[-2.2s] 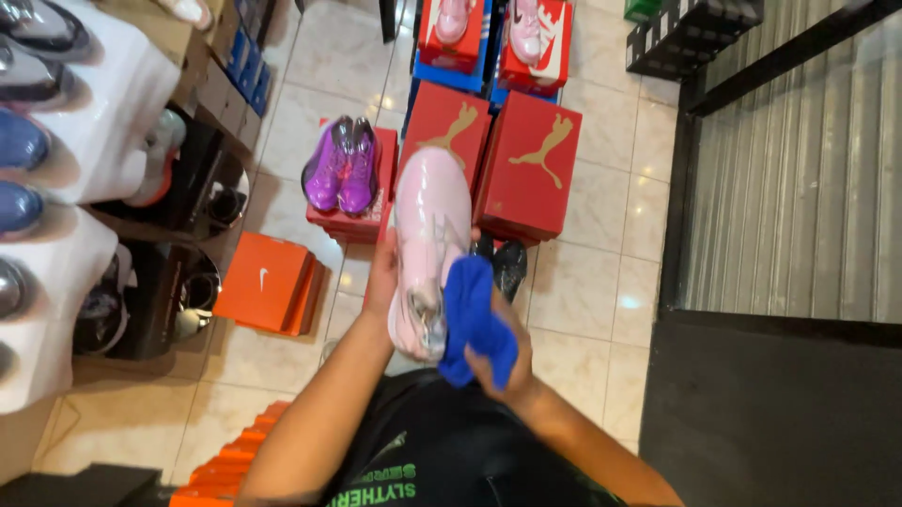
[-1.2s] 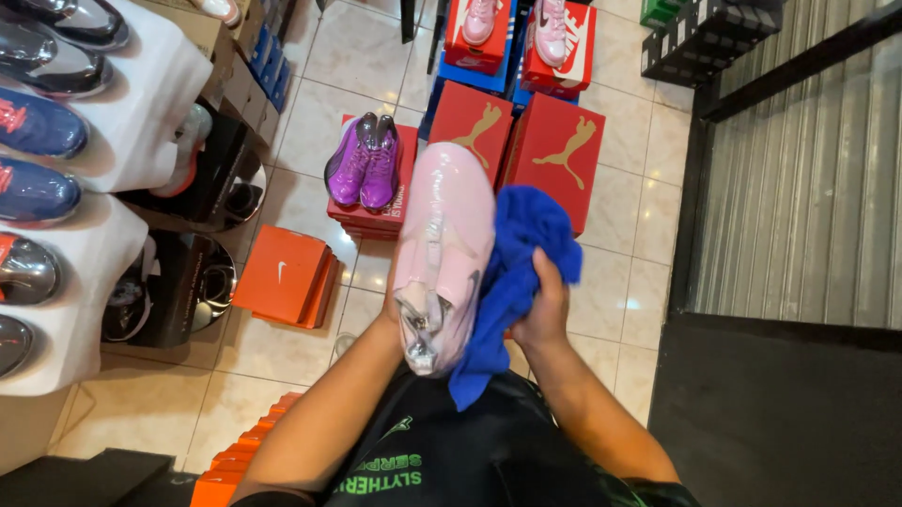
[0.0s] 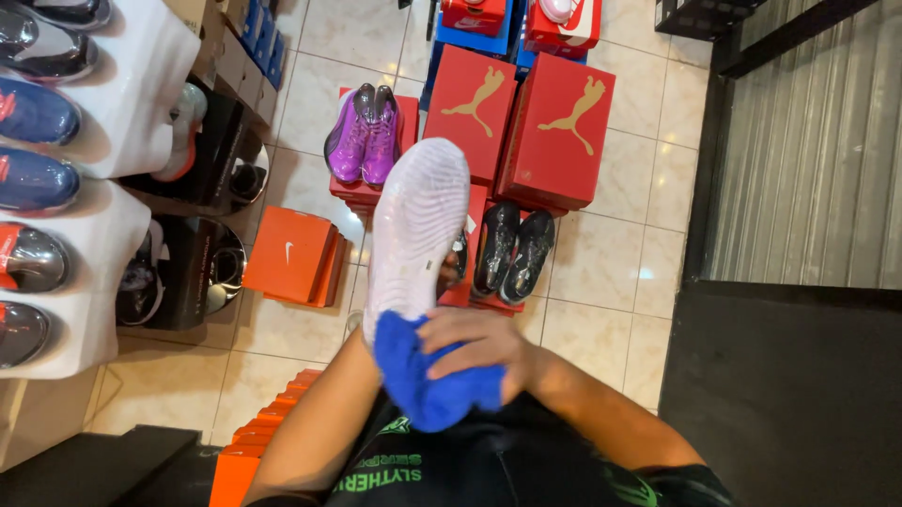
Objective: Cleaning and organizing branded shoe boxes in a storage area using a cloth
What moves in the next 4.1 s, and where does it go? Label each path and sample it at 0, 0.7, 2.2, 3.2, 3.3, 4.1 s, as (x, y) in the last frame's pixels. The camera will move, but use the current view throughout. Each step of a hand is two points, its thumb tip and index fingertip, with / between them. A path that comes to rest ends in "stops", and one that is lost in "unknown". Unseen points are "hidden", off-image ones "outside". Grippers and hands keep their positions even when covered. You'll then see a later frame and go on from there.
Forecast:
pink sneaker: (417, 239) (478, 208) (550, 147) stops
blue cleaning cloth: (430, 377) (527, 301) (372, 239) (269, 249) (282, 271) (264, 277)
left hand: (404, 227)/(446, 212) (486, 208)/(460, 173) (362, 248)/(349, 234) (288, 296)/(274, 305) (286, 291)/(275, 294) (299, 288)/(283, 297)
right hand: (474, 398)/(432, 366) (511, 277)/(510, 245) (382, 246)/(393, 214) (279, 263)/(257, 240) (294, 286)/(273, 270) (264, 269)/(253, 261)

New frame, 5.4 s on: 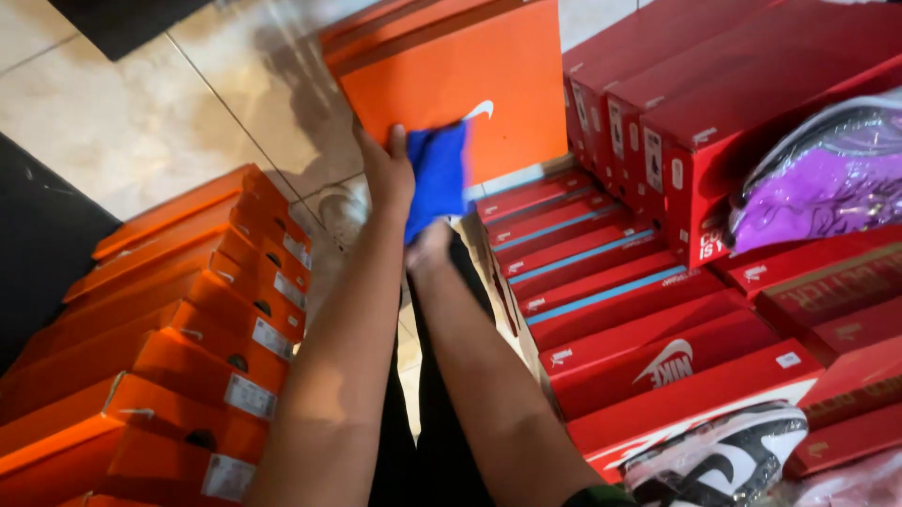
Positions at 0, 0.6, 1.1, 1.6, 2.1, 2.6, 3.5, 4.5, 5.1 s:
blue cleaning cloth: (437, 176) (370, 194) (386, 179) (385, 259) (361, 277) (500, 277) (494, 199) (370, 309) (347, 473)
orange Nike shoe box: (458, 99) (460, 110) (461, 108) (461, 128) (468, 166) (474, 165) (469, 189) (478, 186) outside
left hand: (399, 124)/(358, 112) (358, 191)/(344, 160) (374, 157)/(374, 135) (376, 239)/(371, 212) (368, 256)/(376, 215) (536, 276)/(557, 253) (497, 194)/(515, 173) (387, 224)/(353, 209) (412, 417)/(409, 342)
right hand: (422, 190)/(437, 187) (472, 142)/(502, 118) (474, 126)/(569, 59) (543, 126)/(564, 111) (589, 172)/(575, 153) (585, 230)/(582, 164) (582, 220)/(587, 184) (581, 172)/(601, 142) outside

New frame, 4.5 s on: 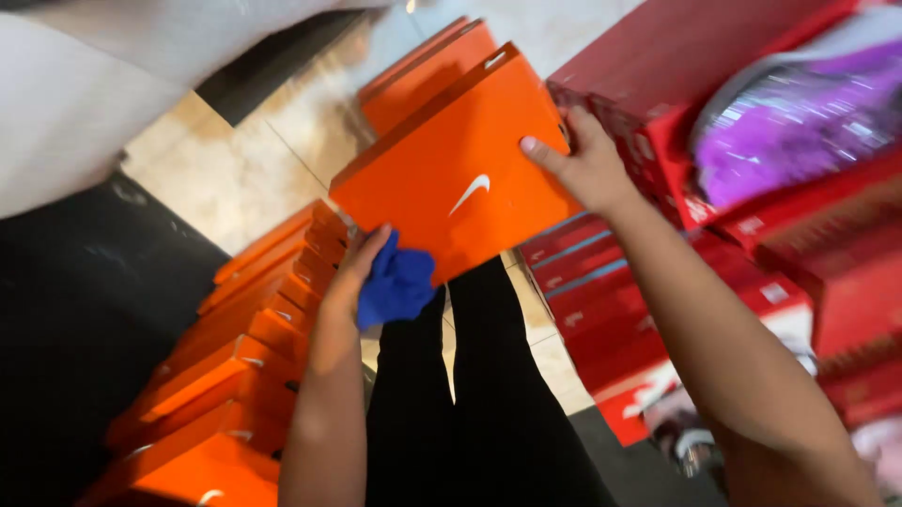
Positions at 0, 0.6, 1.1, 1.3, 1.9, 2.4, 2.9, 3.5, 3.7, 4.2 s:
pink sneaker: (881, 453) (881, 453) outside (892, 415) outside outside outside hidden hidden hidden
blue cleaning cloth: (395, 284) (386, 413) outside outside (791, 455) outside (526, 289) (472, 84) (467, 107) (500, 66)
orange Nike shoe box: (458, 176) (609, 426) outside outside outside outside outside hidden hidden hidden
orange Nike shoe box: (430, 77) (430, 77) (430, 77) (430, 77) (430, 77) (430, 77) (430, 77) (426, 109) (438, 103) (434, 106)
left hand: (396, 215)/(378, 213) (429, 361)/(426, 308) outside outside (866, 446)/(809, 407) outside (434, 255)/(433, 248) (405, 150)/(381, 141) (397, 137)/(395, 129) (397, 135)/(389, 127)
right hand: (518, 149)/(538, 127) outside (876, 429)/outside (845, 434)/(866, 426) outside outside (543, 282)/(564, 244) (439, 102)/(465, 58) (447, 119)/(465, 83) (507, 86)/(522, 59)

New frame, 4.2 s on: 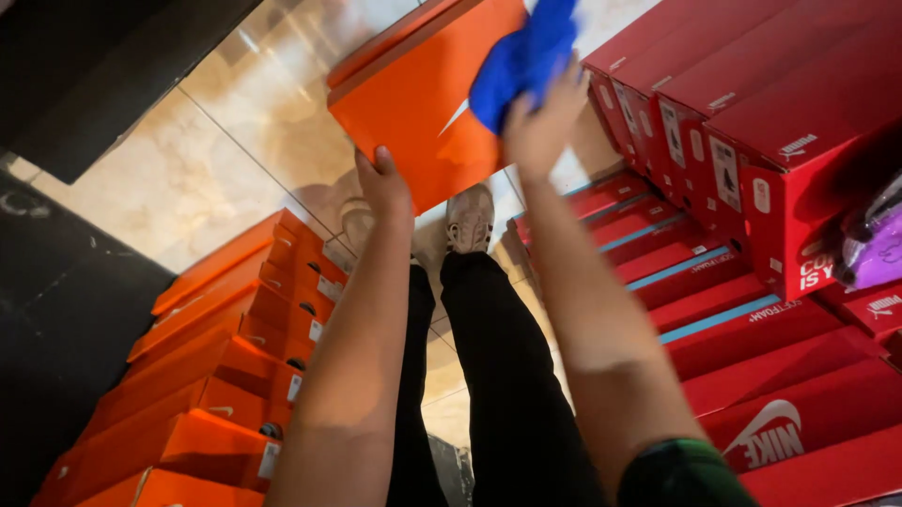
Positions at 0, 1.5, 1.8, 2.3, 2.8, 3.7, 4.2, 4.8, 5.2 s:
blue cleaning cloth: (524, 63) (426, 244) (543, 190) (542, 154) (511, 213) (540, 172) (544, 153) (355, 210) (331, 204)
orange Nike shoe box: (430, 110) (454, 125) (446, 130) (450, 172) (460, 166) (449, 110) (441, 118) (235, 185) (224, 176)
left hand: (380, 153)/(369, 139) (386, 149)/(359, 138) (387, 182)/(346, 163) (416, 262)/(396, 230) (419, 249)/(388, 218) (370, 161)/(404, 186) (390, 151)/(373, 139) (148, 179)/(192, 171) (158, 186)/(188, 184)
right hand: (533, 92)/(556, 54) (439, 241)/(436, 240) (563, 215)/(561, 213) (624, 172)/(608, 136) (488, 237)/(484, 204) (550, 122)/(574, 115) (526, 112)/(543, 84) (338, 159)/(351, 128) (316, 170)/(327, 128)

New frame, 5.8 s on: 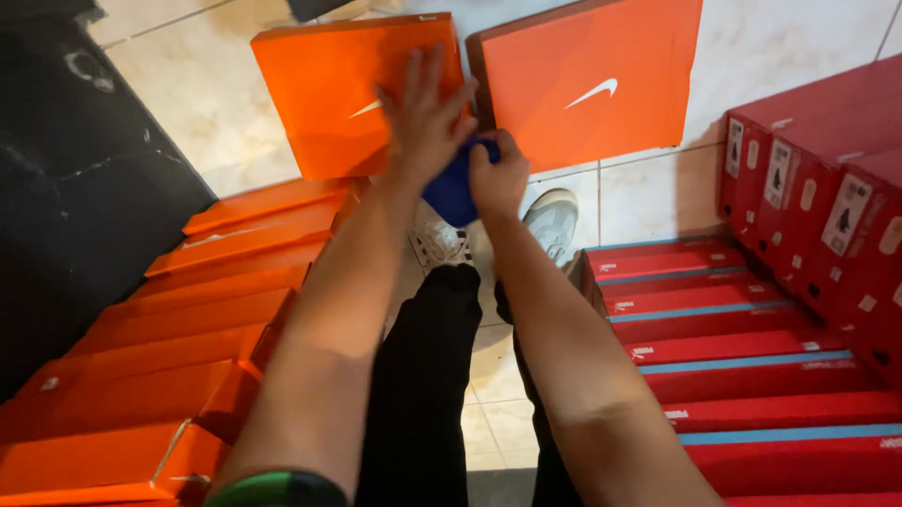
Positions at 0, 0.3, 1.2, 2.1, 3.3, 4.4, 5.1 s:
blue cleaning cloth: (457, 183) (497, 224) (381, 213) (576, 123) (666, 144) (487, 147) (463, 139)
orange Nike shoe box: (359, 99) (347, 104) (223, 142) (213, 142) stops
orange Nike shoe box: (589, 85) (589, 85) (589, 85) (589, 76) (581, 105) (588, 98) (599, 147)
left hand: (462, 120)/(462, 80) (455, 119)/(448, 83) (317, 130)/(295, 88) (517, 129)/(495, 104) (509, 155)/(488, 118) (473, 86)/(478, 68) (444, 125)/(460, 94)
right hand: (480, 151)/(478, 143) (500, 180)/(490, 174) (372, 183)/(368, 162) (544, 153)/(562, 106) (664, 154)/(674, 146) (627, 119)/(695, 54) (789, 164)/(743, 150)

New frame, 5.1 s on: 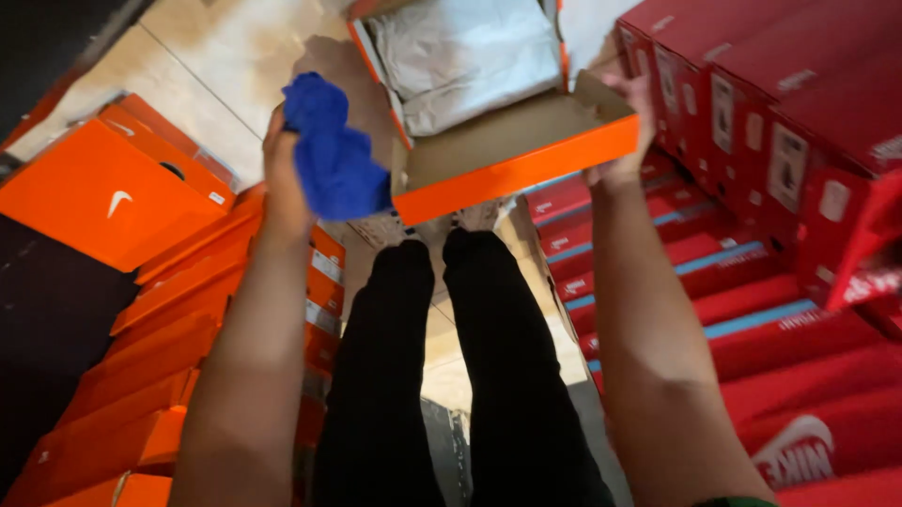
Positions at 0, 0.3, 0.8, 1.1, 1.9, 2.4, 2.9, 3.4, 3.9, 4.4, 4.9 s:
blue cleaning cloth: (333, 148) (443, 231) (553, 172) (559, 172) (351, 140) (399, 185) (384, 149) (288, 180) (156, 233) (151, 259) (154, 262)
orange Nike shoe box: (486, 106) (487, 121) (501, 112) (482, 113) (503, 114) (440, 67) (429, 84) (319, 166) (139, 216) (39, 289) (27, 308)
left hand: (307, 142)/(313, 104) (453, 221)/(469, 184) (571, 156)/(584, 141) (589, 174)/(599, 155) (318, 122)/(327, 98) (398, 136)/(365, 98) (368, 101)/(358, 91) (238, 122)/(259, 125) (106, 197)/(119, 213) (169, 197)/(97, 156) (158, 219)/(101, 167)
right hand: (661, 83)/(622, 76) (617, 100)/(594, 115) (616, 128)/(603, 131) (626, 143)/(614, 139) (651, 72)/(618, 44) (525, 27)/outside (509, 73)/(530, 41) (448, 83)/(450, 36) (261, 162)/(240, 102) (209, 226)/(176, 185) (218, 251)/(188, 224)

